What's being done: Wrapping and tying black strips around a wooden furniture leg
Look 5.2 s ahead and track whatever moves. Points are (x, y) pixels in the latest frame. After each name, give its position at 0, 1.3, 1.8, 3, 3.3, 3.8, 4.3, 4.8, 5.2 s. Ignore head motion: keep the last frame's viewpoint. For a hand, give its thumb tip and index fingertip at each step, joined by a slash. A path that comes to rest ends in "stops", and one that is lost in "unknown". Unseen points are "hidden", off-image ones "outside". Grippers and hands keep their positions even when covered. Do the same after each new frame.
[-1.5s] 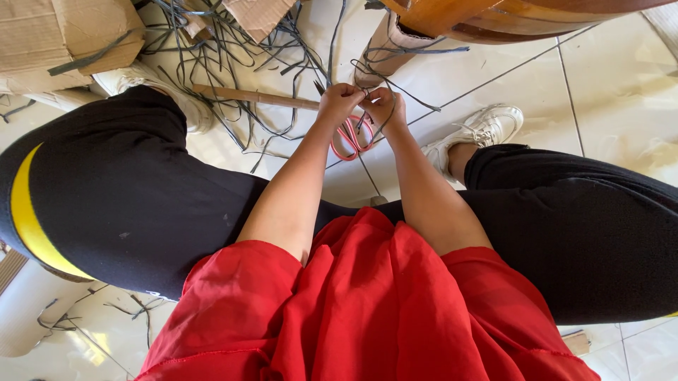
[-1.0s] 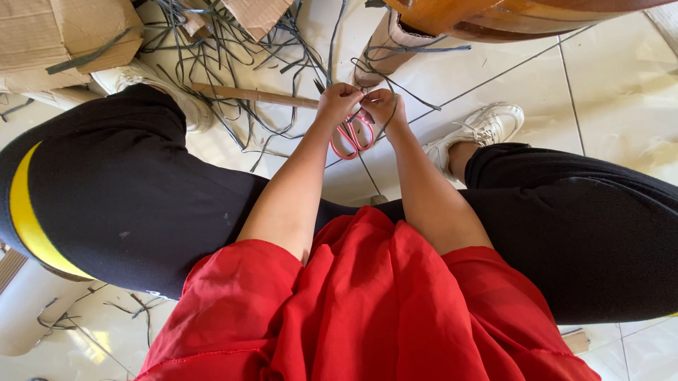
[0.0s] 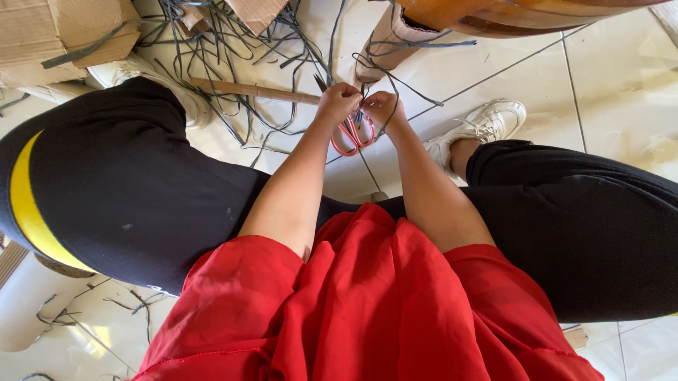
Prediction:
thin black tying strip: (363, 97) (363, 99) (363, 99) (362, 100) (362, 100) (361, 100) (361, 99) (368, 87) (367, 84)
left hand: (361, 97)/(360, 96) (356, 103)/(362, 100) (356, 103)/(361, 100) (356, 104)/(361, 102) (356, 104)/(360, 102) (355, 100)/(358, 92) (355, 102)/(360, 95) (355, 83)/(359, 81) (359, 86)/(359, 86)
right hand: (367, 105)/(366, 102) (366, 111)/(366, 107) (367, 110)/(365, 107) (367, 110)/(364, 107) (367, 111)/(365, 108) (367, 111)/(365, 106) (367, 107)/(363, 103) (372, 84)/(369, 84) (366, 88)/(368, 88)

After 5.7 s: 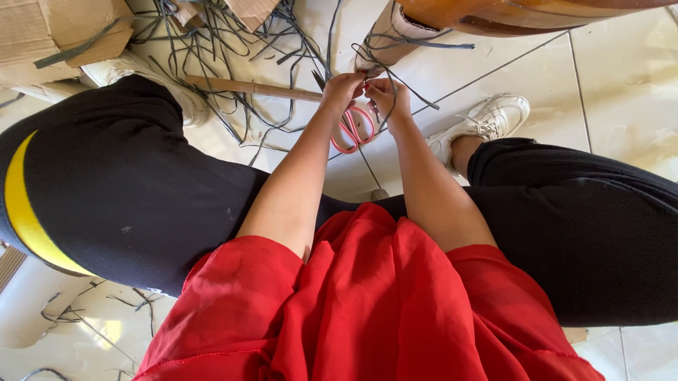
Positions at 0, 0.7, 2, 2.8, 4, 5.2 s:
thin black tying strip: (369, 77) (367, 78) (366, 82) (368, 89) stops
left hand: (364, 75)/(361, 77) (362, 82)/(364, 83) (357, 86)/(362, 84) (356, 98)/(362, 96) stops
right hand: (366, 86)/(369, 85) (369, 95)/(367, 91) (370, 96)/(366, 95) (368, 101)/(365, 99) stops

